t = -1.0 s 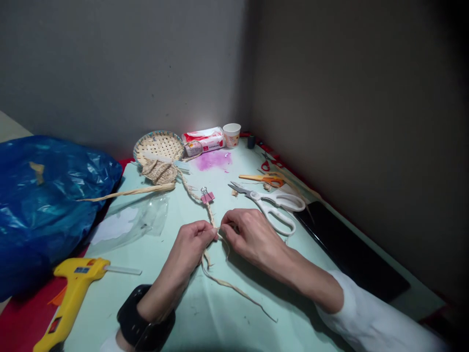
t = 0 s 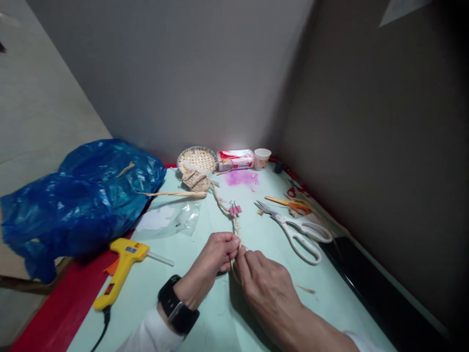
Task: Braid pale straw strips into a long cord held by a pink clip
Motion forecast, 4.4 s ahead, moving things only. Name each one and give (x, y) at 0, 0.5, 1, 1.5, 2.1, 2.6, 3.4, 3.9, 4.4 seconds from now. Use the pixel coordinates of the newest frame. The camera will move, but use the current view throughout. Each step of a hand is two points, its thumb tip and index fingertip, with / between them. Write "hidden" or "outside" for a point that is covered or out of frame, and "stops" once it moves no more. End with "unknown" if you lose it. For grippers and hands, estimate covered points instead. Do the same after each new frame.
wide pale straw husk: (180, 194) (180, 194) (180, 194) (180, 194) (179, 194) (188, 145) (261, 224) (287, 221) (315, 227)
left hand: (244, 240)/(236, 252) (247, 245)/(241, 253) (244, 245)/(242, 253) (239, 252)/(244, 257) (239, 250)/(250, 250) (240, 249)/(249, 249) (245, 246)/(247, 252) (254, 247)/(250, 253) (248, 247)/(240, 240)
right hand: (252, 268)/(239, 266) (246, 246)/(248, 244) (248, 242)/(258, 258) (243, 222)/(253, 231) (192, 196)/(193, 189) (194, 158)/(200, 161) (284, 229)/(280, 209) (300, 239)/(285, 221) (314, 202)/(308, 204)

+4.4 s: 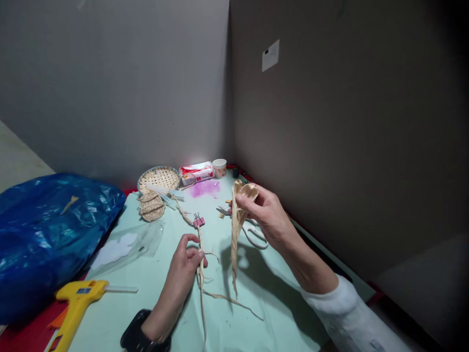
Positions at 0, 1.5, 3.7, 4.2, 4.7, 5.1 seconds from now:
wide pale straw husk: (238, 215) (222, 268) hidden (259, 195) (242, 198) (242, 198)
left hand: (206, 249)/(201, 246) (210, 252)/(206, 261) (209, 257)/(205, 265) (212, 256)/(204, 265) (208, 259)/(204, 262) (208, 258)/(203, 264)
right hand: (235, 197)/(237, 199) (216, 254)/(220, 254) unknown

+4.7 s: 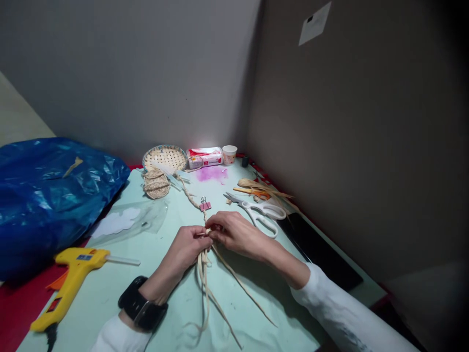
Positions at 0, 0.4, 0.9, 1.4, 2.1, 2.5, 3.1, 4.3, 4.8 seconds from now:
thin pale straw strip: (238, 281) (233, 281) (230, 287) (230, 290) (221, 288) (220, 289) (220, 292) (216, 297) (216, 296)
white-handled scissors: (251, 207) (251, 207) (251, 207) (251, 207) (251, 207) (258, 193) (244, 243) (244, 245) (248, 230)
right hand: (214, 236)/(205, 235) (213, 224)/(210, 228) (221, 224)/(216, 229) (221, 228)/(215, 225) (261, 214)/(259, 206) (267, 203)/(266, 195) (254, 268)/(248, 240) (256, 257)/(245, 248) (261, 243)/(252, 227)

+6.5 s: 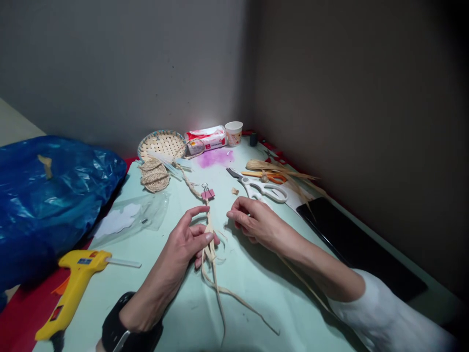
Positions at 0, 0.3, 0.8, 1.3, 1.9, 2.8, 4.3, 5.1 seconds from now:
thin pale straw strip: (297, 275) (227, 213) (213, 229) hidden hidden hidden hidden hidden
left hand: (216, 230)/(210, 212) (216, 232)/(211, 225) (219, 230)/(214, 229) (217, 223)/(212, 236) (217, 223)/(217, 232) (214, 224)/(209, 239) (217, 223)/(216, 231) (216, 224)/(213, 235)
right hand: (230, 212)/(235, 222) (231, 216)/(225, 217) (217, 228)/(214, 234) (222, 229)/(218, 232) (230, 212)/(230, 216) (229, 223)/(224, 231) (225, 232)/(223, 238) (221, 228)/(220, 237)

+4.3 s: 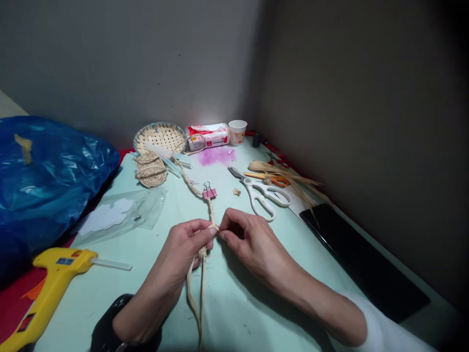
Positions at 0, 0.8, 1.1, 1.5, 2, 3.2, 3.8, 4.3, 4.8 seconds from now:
left hand: (219, 225)/(217, 233) (218, 226)/(213, 237) (218, 234)/(220, 239) (213, 232)/(216, 231) (219, 235)/(213, 234) (208, 241)/(210, 252) (212, 234)/(210, 240) (222, 232)/(216, 242) (221, 235)/(219, 242)

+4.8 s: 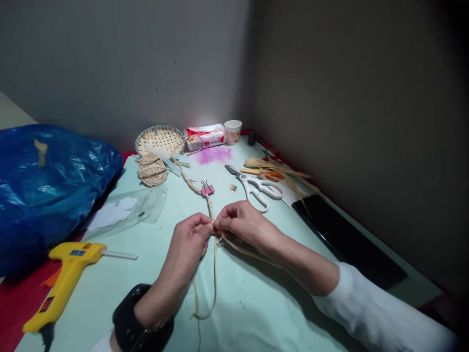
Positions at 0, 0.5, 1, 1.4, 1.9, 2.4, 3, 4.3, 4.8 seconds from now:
left hand: (217, 224)/(216, 230) (219, 228)/(216, 232) (222, 231)/(214, 230) (219, 230)/(215, 227) (215, 228)/(205, 225) (210, 229)/(205, 229) (208, 221)/(208, 238) (222, 222)/(220, 225) (222, 221)/(217, 225)
right hand: (217, 226)/(218, 233) (217, 226)/(215, 230) (216, 226)/(213, 234) (218, 229)/(210, 227) (213, 224)/(214, 234) (212, 224)/(211, 239) (217, 222)/(216, 233) (225, 220)/(223, 235) (224, 220)/(222, 233)

